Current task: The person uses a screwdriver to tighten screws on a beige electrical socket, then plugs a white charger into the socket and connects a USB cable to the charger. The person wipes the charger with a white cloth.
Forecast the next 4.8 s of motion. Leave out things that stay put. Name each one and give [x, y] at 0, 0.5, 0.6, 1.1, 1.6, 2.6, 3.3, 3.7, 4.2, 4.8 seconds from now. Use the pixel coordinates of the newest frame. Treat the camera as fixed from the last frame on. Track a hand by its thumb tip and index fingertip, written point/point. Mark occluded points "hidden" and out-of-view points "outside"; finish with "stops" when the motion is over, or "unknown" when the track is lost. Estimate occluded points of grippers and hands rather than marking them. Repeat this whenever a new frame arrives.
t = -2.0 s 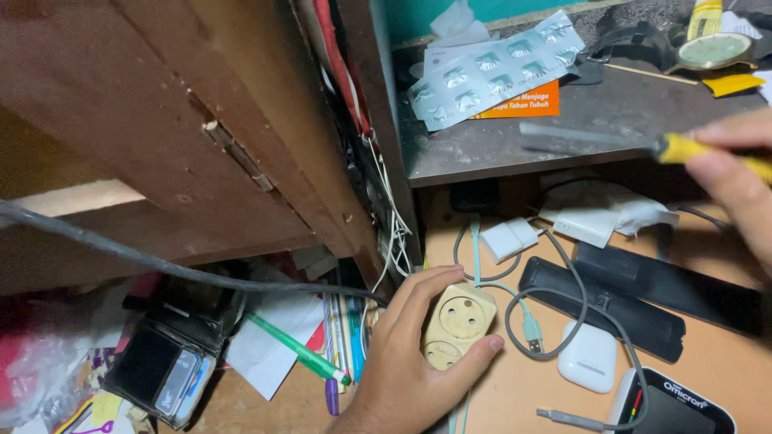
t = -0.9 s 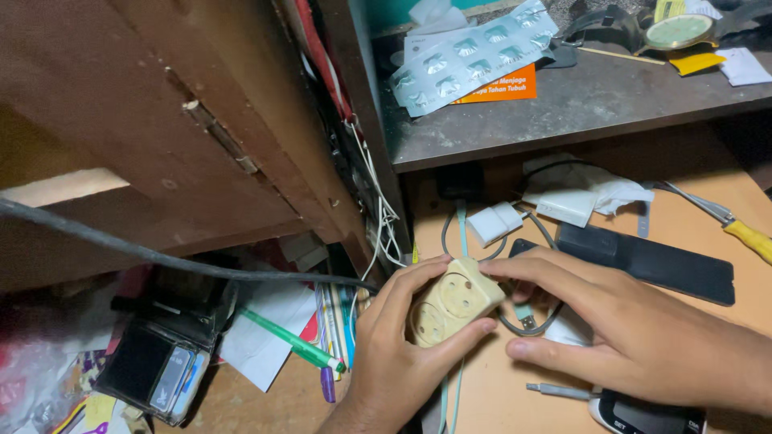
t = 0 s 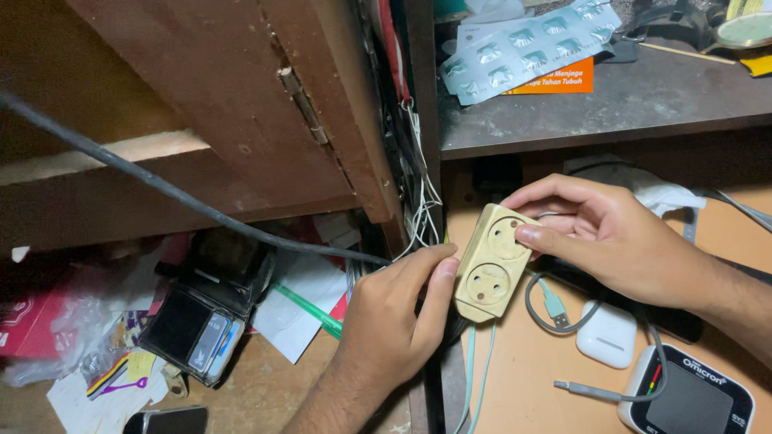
beige double electrical socket: [495, 262] [466, 293] [460, 301] [441, 311] [443, 309] [446, 312] [446, 315] [443, 316] [445, 312] [448, 293]
left hand: [452, 265]/[449, 250] [437, 324]/[413, 324] [437, 297]/[411, 296] [445, 303]/[416, 284] [472, 366]/[429, 258] [471, 387]/[434, 265] [470, 393]/[426, 272] [469, 394]/[423, 277] [472, 393]/[435, 262] [474, 356]/[431, 265]
right hand: [521, 231]/[494, 205] [486, 260]/[463, 243] [479, 267]/[454, 250] [455, 285]/[434, 264] [451, 283]/[429, 256] [457, 284]/[443, 264] [458, 287]/[444, 262] [464, 288]/[456, 267] [447, 283]/[451, 258] [450, 266]/[458, 242]

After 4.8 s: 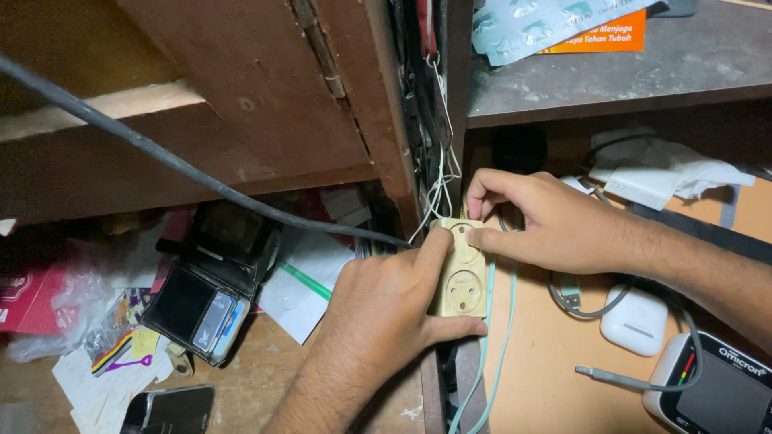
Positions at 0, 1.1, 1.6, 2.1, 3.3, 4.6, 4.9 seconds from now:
beige double electrical socket: [462, 270] [456, 256] [458, 255] [453, 260] [456, 276] [452, 276] [452, 264]
left hand: [489, 337]/[445, 239] [459, 326]/[424, 262] [458, 329]/[421, 291] [455, 331]/[410, 301] [444, 295]/[406, 292] [465, 350]/[417, 298] [468, 334]/[417, 292]
right hand: [464, 241]/[473, 216] [454, 223]/[462, 208] [455, 224]/[463, 211] [463, 230]/[469, 212] [465, 250]/[471, 230] [463, 242]/[474, 218] [464, 228]/[481, 214]

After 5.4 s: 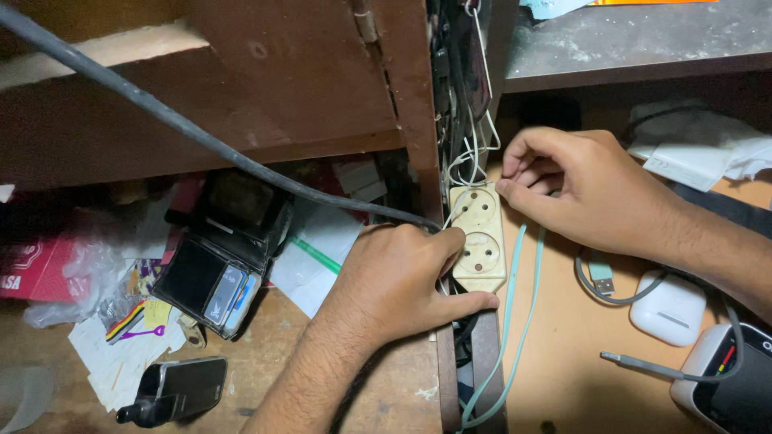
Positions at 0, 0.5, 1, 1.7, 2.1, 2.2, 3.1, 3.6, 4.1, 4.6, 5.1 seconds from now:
beige double electrical socket: [476, 234] [478, 237] [478, 238] [478, 235] [480, 234] [481, 236] [506, 226] stops
gray USB cable: [627, 300] [627, 300] [627, 300] [627, 300] [627, 300] [627, 300] [627, 300] [627, 300] [634, 297] [653, 312] [661, 310]
left hand: [494, 308]/[444, 266] [494, 314]/[436, 277] [481, 307]/[437, 272] [487, 311]/[436, 277] [477, 298]/[442, 286] [475, 290]/[448, 283] [531, 328]/[510, 328] [535, 330]/[521, 328] [546, 335]/[521, 335] [552, 342]/[523, 335] [553, 335]/[518, 333]
right hand: [507, 195]/[516, 181] [519, 191]/[519, 175] [505, 215]/[505, 195] [514, 199]/[501, 186] [519, 191]/[507, 175] [525, 191]/[509, 176] [649, 240]/[634, 215] [630, 264]/[605, 240] [623, 266]/[600, 241] [645, 263]/[636, 260] [623, 253]/[619, 232]

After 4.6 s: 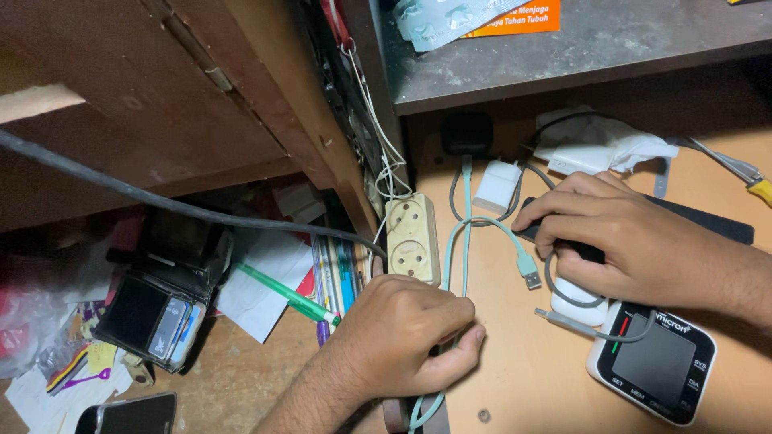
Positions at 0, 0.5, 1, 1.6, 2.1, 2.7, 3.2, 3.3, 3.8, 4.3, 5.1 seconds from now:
white USB charger: [497, 186] [497, 186] [499, 196] [489, 214] [502, 291] [470, 290] [473, 286] [472, 285] [468, 274] [457, 283] [451, 276]
mint green USB cable: [466, 271] [466, 271] [466, 271] [466, 271] [466, 271] [460, 354] [461, 348] [462, 348] [454, 353] [468, 231] [492, 279]
gray USB cable: [571, 300] [565, 298] [590, 341] stops
left hand: [474, 338]/[451, 335] [475, 331]/[447, 334] [485, 331]/[450, 323] [476, 298]/[445, 285] [482, 317]/[486, 274] [486, 314]/[474, 266] [480, 308]/[474, 257] [479, 309]/[473, 257] [475, 303]/[475, 244] [463, 305]/[465, 257] [457, 295]/[459, 250]
right hand: [564, 258]/[557, 256] [539, 250]/[536, 232] [516, 214]/[479, 181] [518, 248]/[484, 190] [529, 331]/[504, 262] [558, 284]/[521, 268] [537, 284]/[515, 255] [540, 284]/[518, 257] [536, 298]/[526, 258] [517, 249]/[511, 230] [496, 141]/[491, 145]

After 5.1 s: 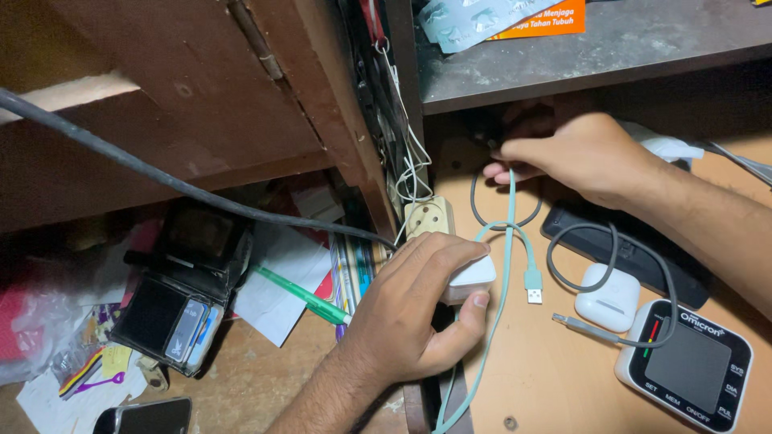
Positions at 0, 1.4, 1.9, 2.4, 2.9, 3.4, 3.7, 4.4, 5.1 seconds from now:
white USB charger: [472, 276] [467, 276] [472, 276] [475, 277] [484, 284] [504, 292] [513, 293] [511, 301] [508, 294]
mint green USB cable: [504, 283] [531, 295] [509, 275] [494, 296] [533, 352] [533, 382] [533, 397] [529, 410] [528, 404]
left hand: [476, 296]/[479, 250] [474, 295]/[476, 250] [481, 296]/[477, 250] [485, 297]/[484, 252] [498, 308]/[485, 260] [496, 317]/[508, 269] [497, 318]/[512, 271] [505, 325]/[508, 279] [503, 314]/[509, 276]
right hand: [509, 147]/[503, 151] [519, 137]/[533, 162] [523, 197]/[513, 155] [533, 281]/[533, 247] [558, 289]/[546, 267] [565, 317]/[548, 279] [573, 324]/[558, 288] [566, 342]/[554, 301] [564, 332]/[548, 288]

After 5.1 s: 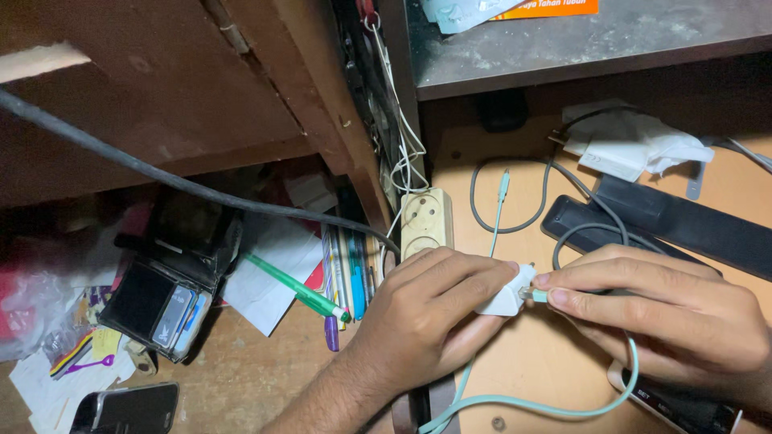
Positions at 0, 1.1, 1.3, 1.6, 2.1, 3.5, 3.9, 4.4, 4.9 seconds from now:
mint green USB cable: [525, 406] [531, 412] [530, 413] [528, 411] [530, 414] [527, 356] [525, 348] [524, 358] [524, 357]
right hand: [566, 333]/[550, 287] [569, 336]/[547, 295] [569, 340]/[545, 298] [572, 338]/[547, 294] [582, 340]/[553, 295] [560, 327]/[568, 302] [567, 322]/[564, 296] [570, 320]/[549, 299] [567, 318]/[553, 292]

